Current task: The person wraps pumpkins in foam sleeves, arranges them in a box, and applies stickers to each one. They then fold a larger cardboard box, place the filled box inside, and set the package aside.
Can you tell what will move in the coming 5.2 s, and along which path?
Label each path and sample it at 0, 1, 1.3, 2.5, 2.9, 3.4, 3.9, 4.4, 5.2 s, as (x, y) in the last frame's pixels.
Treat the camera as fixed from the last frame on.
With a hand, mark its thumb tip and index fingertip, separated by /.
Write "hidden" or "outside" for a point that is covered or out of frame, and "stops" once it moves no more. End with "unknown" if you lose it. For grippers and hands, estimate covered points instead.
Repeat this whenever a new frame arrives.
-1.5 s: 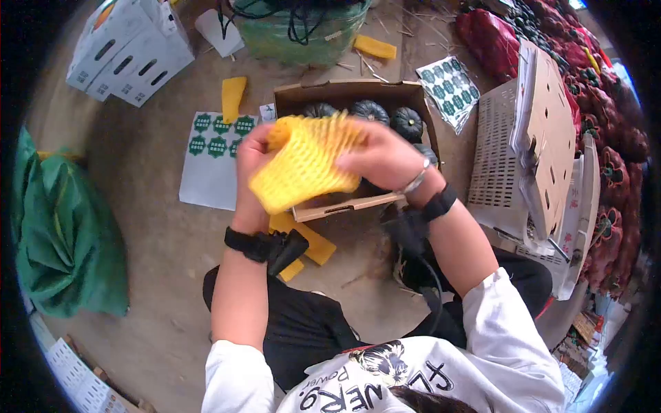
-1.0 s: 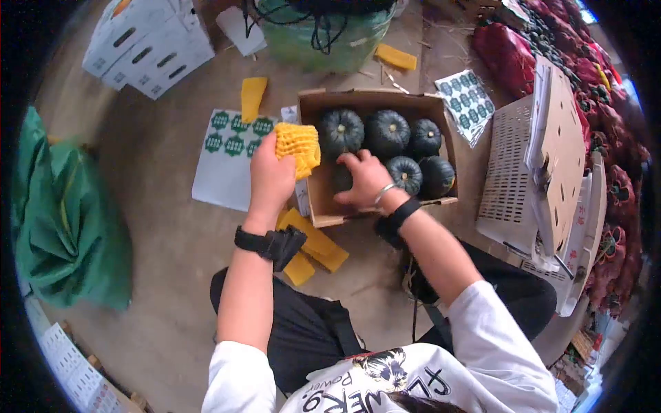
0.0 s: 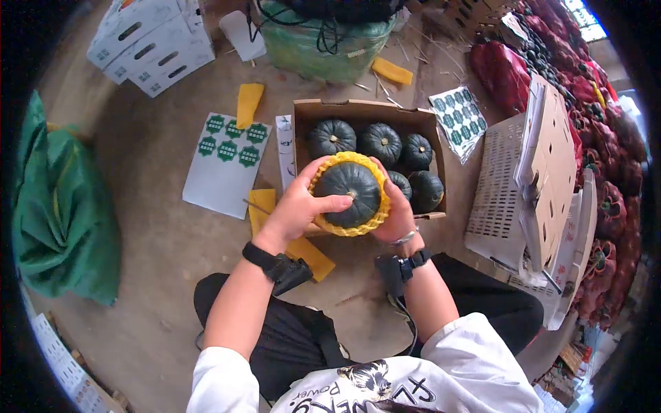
dark green pumpkin: (349, 193) (316, 196) hidden hidden hidden hidden hidden hidden (351, 199)
dark green pumpkin: (333, 138) (333, 138) (333, 138) (304, 159) (331, 177) (340, 198) (340, 200) (332, 190) (335, 143)
yellow foam net sleeve: (349, 229) (316, 200) (344, 183) (344, 183) (344, 183) hidden hidden hidden (340, 211)
yellow foam net sleeve: (261, 206) (268, 189) (308, 235) (275, 145) (283, 154) (308, 162) (313, 159) (328, 229) (351, 149)
left hand: (351, 200)/(336, 159) (280, 196)/(271, 193) (314, 204)/(307, 174) (306, 179)/(286, 143) (316, 187)/(302, 153) (338, 212)/(320, 161) (311, 204)/(327, 168) (329, 193)/(311, 153) (345, 165)/(349, 131)
right hand: (388, 174)/(371, 162) (333, 213)/(336, 168) (335, 201)/(343, 152) (311, 193)/(310, 134) (341, 190)/(343, 151) (368, 161)/(353, 160) (349, 170)/(333, 171) (375, 164)/(346, 160) (337, 222)/(334, 180)

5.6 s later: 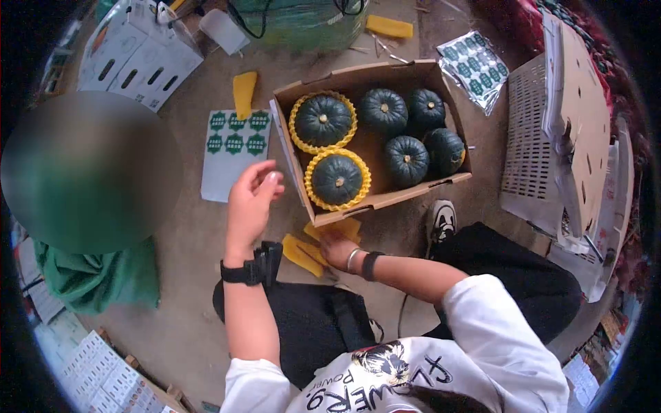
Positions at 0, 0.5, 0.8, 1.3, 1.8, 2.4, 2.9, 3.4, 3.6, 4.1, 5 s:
dark green pumpkin: (406, 160) (406, 160) (406, 160) (406, 160) (371, 157) (345, 180) (344, 178) (366, 191) (365, 182) (378, 174) (395, 161)
yellow foam net sleeve: (336, 229) (325, 233) (324, 246) (340, 176) (338, 160) (313, 151) (309, 152) (334, 154) (338, 147) (412, 186) (395, 136)
left hand: (279, 175)/(279, 162) (320, 213)/(307, 168) (333, 225)/(331, 205) (330, 196)/(331, 172) (354, 198)/(339, 159) (345, 200)/(321, 147) (342, 180)/(316, 149) (352, 202)/(350, 155) (344, 185)/(351, 146) (376, 185)/(329, 134) (374, 184)/(369, 136)
right hand: (323, 259)/(320, 251) (325, 205)/(318, 181) (337, 203)/(333, 191) (359, 168)/(359, 151) (363, 198)/(362, 139) (373, 139)/(366, 128) (342, 189)/(344, 136) (369, 155)/(355, 153) (383, 146)/(375, 146) (414, 146)/(379, 141) (393, 163)/(400, 125)

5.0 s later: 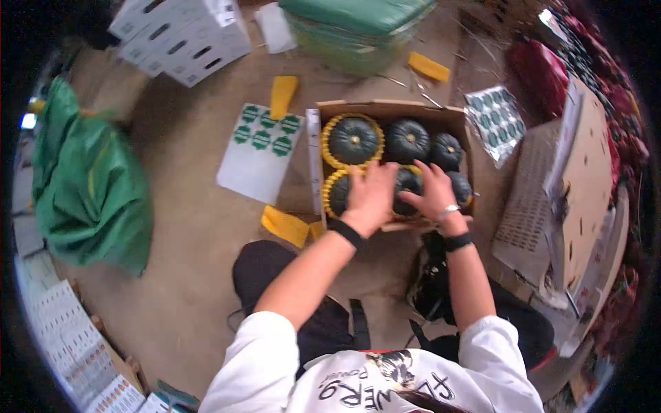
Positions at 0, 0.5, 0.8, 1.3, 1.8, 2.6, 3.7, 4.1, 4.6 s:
dark green pumpkin: (407, 140) (407, 140) (407, 140) (407, 140) (407, 140) (390, 150) (372, 139) (377, 188) (414, 127)
yellow foam net sleeve: (410, 169) (396, 169) (413, 195) stops
yellow foam net sleeve: (334, 254) (334, 254) (334, 254) (318, 268) (346, 205) (339, 145) (348, 126) (383, 193) (431, 130)
left hand: (387, 208)/(393, 165) (384, 214)/(390, 171) (288, 162)/(283, 148) (307, 182)/(300, 158) (342, 192)/(339, 184) (384, 189)/(349, 141) (354, 186)/(320, 131) (373, 218)/(335, 151) (432, 134)/(414, 101)
right hand: (408, 193)/(421, 162) (392, 213)/(393, 169) (350, 233)/(350, 213) (327, 254)/(321, 232) (376, 195)/(375, 182) (386, 155)/(399, 121) (400, 141)/(404, 121) (407, 183)/(403, 168) (399, 177)/(408, 170)

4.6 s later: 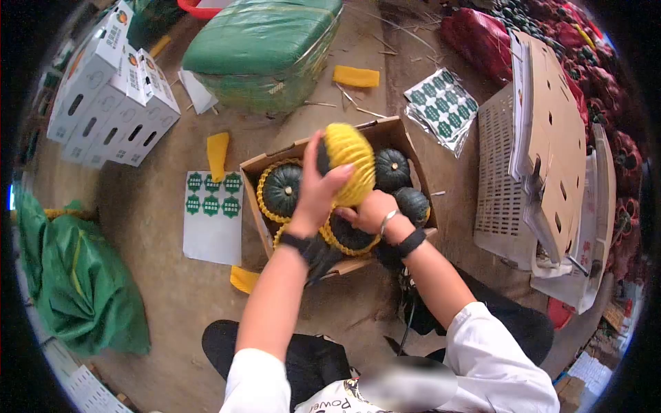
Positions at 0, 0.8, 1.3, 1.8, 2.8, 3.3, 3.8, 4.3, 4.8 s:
dark green pumpkin: (411, 205) (411, 205) (411, 205) (411, 205) (345, 265) (328, 255) (396, 201) (402, 205) (400, 204)
yellow foam net sleeve: (352, 165) (314, 178) (334, 198) stops
yellow foam net sleeve: (245, 279) (254, 284) (276, 315) (301, 264) (312, 239) (332, 301) (423, 209) (403, 187) (383, 202)
left hand: (352, 170)/(330, 134) (241, 275)/(232, 275) (259, 282)/(257, 275) (295, 257)/(289, 237) (321, 294)/(319, 238) (324, 273)/(304, 229) (417, 213)/(404, 167) (402, 216)/(404, 194) (231, 176)/(225, 151)
right hand: (344, 213)/(354, 201) (330, 198)/(317, 158) (283, 281)/(282, 233) (331, 273)/(330, 253) (366, 204)/(352, 207) (356, 249)/(339, 219) (436, 205)/(442, 184) (413, 200)/(414, 187) (399, 215)/(390, 187)

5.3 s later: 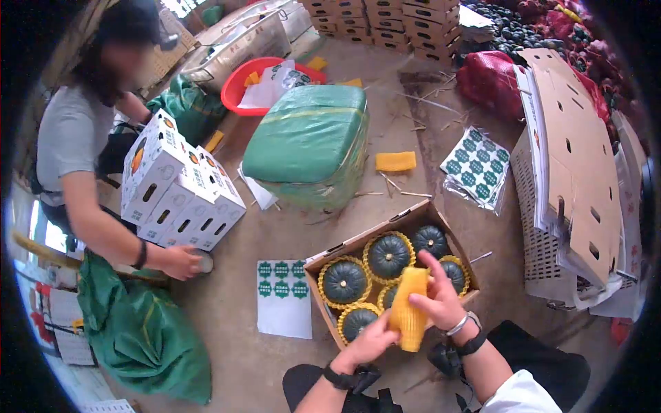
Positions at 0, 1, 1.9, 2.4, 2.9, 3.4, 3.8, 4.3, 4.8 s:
dark green pumpkin: (430, 242) hidden (369, 324) (357, 320) (397, 285) (425, 234) (423, 240) stops
yellow foam net sleeve: (382, 280) (382, 280) (382, 280) (382, 280) (382, 280) (382, 280) (410, 257) (404, 257) (369, 282)
yellow foam net sleeve: (410, 308) (364, 308) (331, 316) (362, 349) (415, 288) (444, 238) (414, 232) (409, 236) (426, 264)
left hand: (402, 335)/(403, 305) (363, 310)/(361, 297) (351, 345)/(347, 312) (349, 334)/(334, 307) (416, 302)/(401, 258) (444, 252)/(438, 221) (408, 271)/(403, 237) (405, 271)/(399, 242) (289, 274)/(284, 267)
right hand: (412, 300)/(419, 257) (413, 263)/(411, 245) (395, 290)/(391, 282) (380, 309)/(372, 297) (425, 265)/(417, 263) (438, 276)/(440, 269) (432, 246)/(423, 229) (424, 258)/(418, 230) (388, 275)/(374, 251)

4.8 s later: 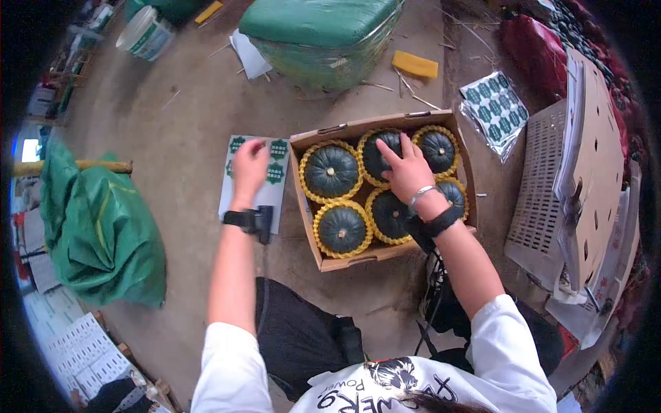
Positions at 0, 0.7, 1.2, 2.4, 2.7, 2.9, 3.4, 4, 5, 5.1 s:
yellow foam net sleeve: (369, 176) (379, 199) stops
white sheet of green stickers: (258, 182) (258, 182) (257, 199) (300, 280) (281, 255) (278, 252) (298, 264) (301, 273) (293, 270) (294, 277)
green label sticker: hidden hidden hidden (294, 227) (327, 159) (323, 174) (332, 174) stops
green label sticker: hidden hidden hidden hidden (254, 198) (262, 198) (290, 203) (398, 155) stops
left hand: (268, 150)/(264, 140) (224, 195)/(221, 194) (233, 216)/(230, 205) (278, 245)/(287, 238) (252, 246)/(256, 236) (257, 249)/(261, 233) (285, 270)/(300, 237) (283, 254)/(288, 236) (270, 257)/(290, 222) (260, 252)/(285, 218)
right hand: (388, 176)/(380, 142) (358, 204)/(362, 174) (310, 277)/(306, 264) (304, 227)/(304, 228) (343, 163)/(347, 162) (322, 188)/(329, 182) (301, 233)/(296, 202) (397, 158)/(401, 159) (301, 242)/(301, 216) (323, 222)/(319, 211)

